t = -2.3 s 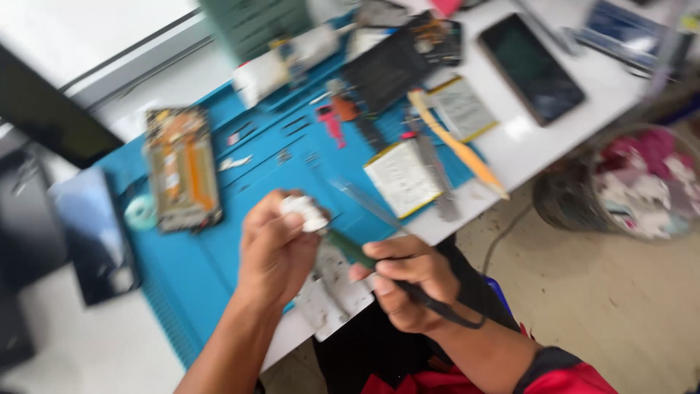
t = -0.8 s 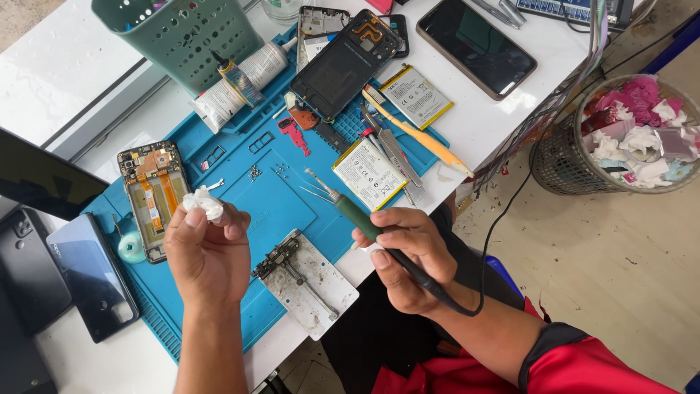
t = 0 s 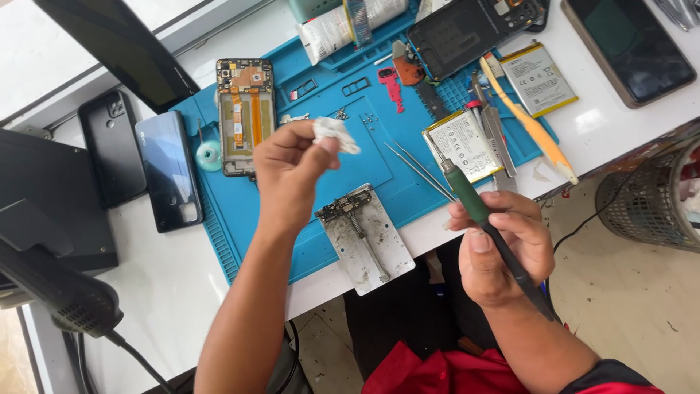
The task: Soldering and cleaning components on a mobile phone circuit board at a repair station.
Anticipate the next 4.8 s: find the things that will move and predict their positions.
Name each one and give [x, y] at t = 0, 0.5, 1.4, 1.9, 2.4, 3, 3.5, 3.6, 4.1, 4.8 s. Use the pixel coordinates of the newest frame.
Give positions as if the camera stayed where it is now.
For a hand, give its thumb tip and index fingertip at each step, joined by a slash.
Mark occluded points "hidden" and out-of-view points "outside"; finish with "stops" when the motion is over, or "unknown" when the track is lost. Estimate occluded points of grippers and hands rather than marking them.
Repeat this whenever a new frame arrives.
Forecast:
green and black soldering iron: [483, 221] [478, 220] [441, 220] [436, 215] [428, 221] [430, 223] [411, 222] [408, 217] [402, 217] [414, 213]
crumpled white tissue: [336, 135] [388, 163] [298, 60] [288, 55] stops
thin solder wire: hidden hidden [307, 189] [307, 189] [307, 189] [307, 189] hidden hidden hidden [376, 233]
left hand: [332, 139]/[332, 134] [385, 174]/[373, 164] [288, 62]/[285, 68] [280, 127]/[289, 134] [297, 219]/[292, 208] [289, 208]/[283, 215] [331, 197]/[337, 193] [334, 197]/[339, 196] [348, 217]/[358, 218] [361, 224]/[367, 224]
right hand: [481, 235]/[494, 220] [480, 229]/[484, 216] [447, 242]/[437, 209] [436, 227]/[430, 207] [425, 231]/[420, 213] [424, 233]/[415, 210] [398, 229]/[387, 214] [392, 229]/[384, 214] [386, 234]/[380, 201] [385, 239]/[387, 227]

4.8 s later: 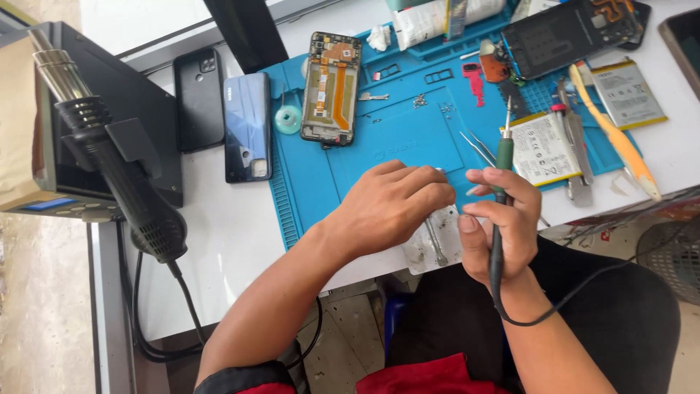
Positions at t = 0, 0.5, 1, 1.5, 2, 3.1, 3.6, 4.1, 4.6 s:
green and black soldering iron: [501, 195] [517, 192] [506, 199] [512, 192] [513, 185] [503, 185] [509, 183] [523, 190] [527, 190]
thin solder wire: [458, 208] [459, 194] [460, 207] [460, 199] [455, 202] [463, 200] [464, 196] [465, 200] [467, 205]
left hand: [446, 196]/[450, 198] [440, 190]/[433, 188] [452, 206]/[446, 203] [446, 197]/[445, 195] [433, 200]/[427, 206] [452, 195]/[452, 199] [446, 188]/[443, 192] [440, 198]/[436, 205] [441, 205]/[438, 210]
right hand: [465, 217]/[466, 207] [484, 204]/[486, 206] [470, 207]/[470, 205] [476, 203]/[473, 200] [479, 196]/[477, 196] [473, 200]/[469, 198] [482, 198]/[477, 201] [499, 198]/[490, 202] [506, 201]/[498, 205]

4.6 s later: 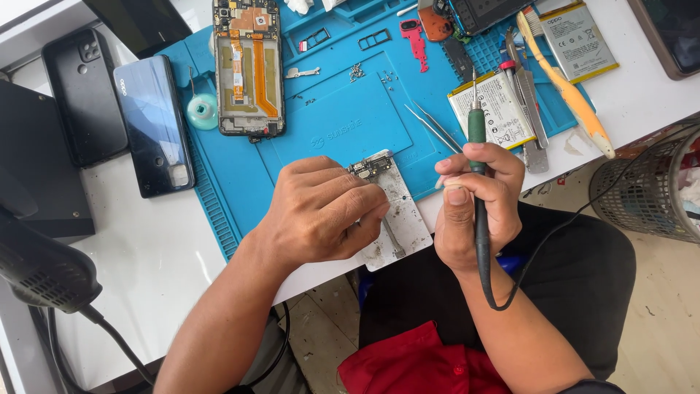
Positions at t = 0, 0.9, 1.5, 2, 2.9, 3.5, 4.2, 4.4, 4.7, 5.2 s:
green and black soldering iron: [479, 170] [469, 168] [458, 169] [447, 182] [453, 188] stops
thin solder wire: [416, 196] [417, 195] [358, 173] [342, 170] stops
left hand: [386, 201]/[384, 206] [398, 198]/[398, 195] [340, 176]/[340, 174] [324, 173]/[322, 170] stops
right hand: [458, 185]/[450, 188] [450, 189]/[445, 189] [444, 183]/[449, 154] [441, 184]/[476, 173] [451, 183]/[477, 178] [448, 181]/[474, 179] [446, 181]/[472, 179] stops

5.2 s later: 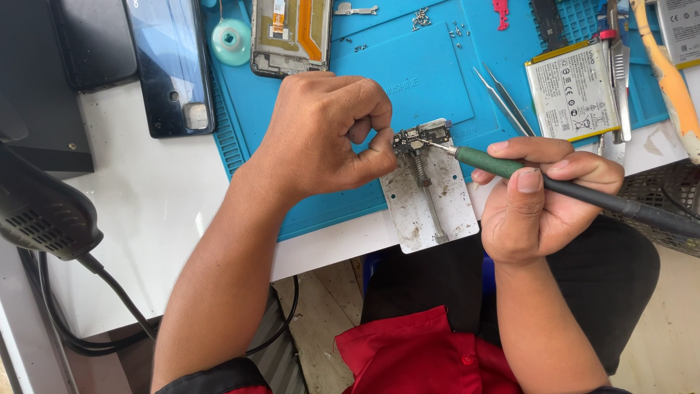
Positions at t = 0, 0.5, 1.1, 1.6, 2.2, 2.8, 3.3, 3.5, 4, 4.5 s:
green and black soldering iron: [533, 175] [533, 174] [532, 175] [531, 174] [531, 175] [528, 174] [528, 173] [530, 165] [537, 150] [537, 142]
thin solder wire: [402, 134] [403, 133] [403, 133] [403, 133] [403, 134] [404, 133] [401, 119] stops
left hand: [377, 133]/[378, 132] [376, 136]/[376, 133] [376, 135]/[377, 132] [377, 136]/[378, 133] [377, 138]/[380, 134] [380, 139]/[380, 134] [369, 120]/[365, 122] stops
right hand: [528, 170]/[559, 168] [529, 169]/[558, 169] [529, 170]/[559, 169] [528, 171]/[558, 169] [528, 170]/[557, 170] [526, 169]/[556, 168] [522, 164]/[553, 165] [525, 157]/[555, 154] [539, 140]/[561, 142] [533, 130]/[553, 134]

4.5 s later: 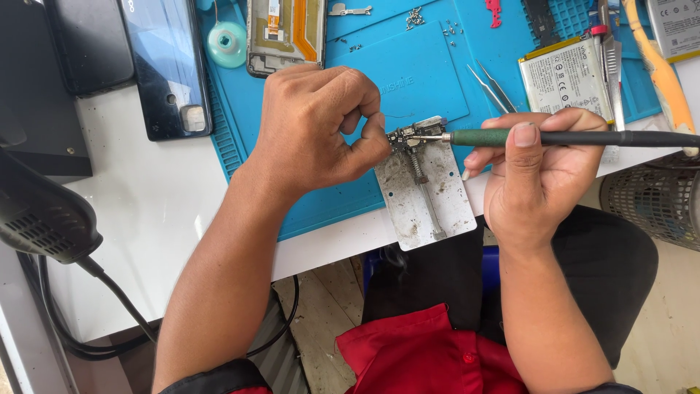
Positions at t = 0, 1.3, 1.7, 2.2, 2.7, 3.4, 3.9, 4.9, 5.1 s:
green and black soldering iron: [530, 138] [531, 133] [532, 128] [536, 130] [528, 132] [529, 134] [528, 141] [524, 149] [524, 151]
right hand: [527, 126]/[546, 129] [526, 119]/[546, 122] [528, 113]/[548, 118] [534, 113]/[551, 121] [521, 118]/[542, 125] [522, 120]/[542, 128] [522, 129]/[547, 133] [515, 134]/[544, 145] [516, 135]/[543, 145]

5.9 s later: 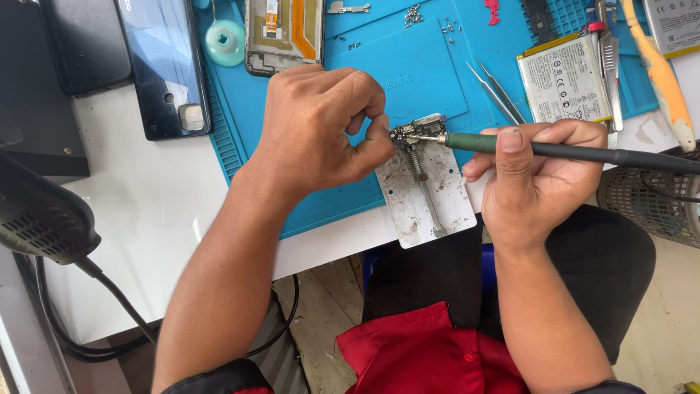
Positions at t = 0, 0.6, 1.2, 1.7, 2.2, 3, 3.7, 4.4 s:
green and black soldering iron: [524, 148] [531, 151] [533, 160] [509, 188] [499, 197] [480, 204] [475, 208] [480, 205]
right hand: [516, 129]/[543, 140] [528, 134]/[552, 143] [528, 143]/[559, 150] [500, 175]/[546, 181] [483, 187]/[531, 195] [471, 205]/[505, 213] [464, 207]/[496, 217] [471, 205]/[503, 214]

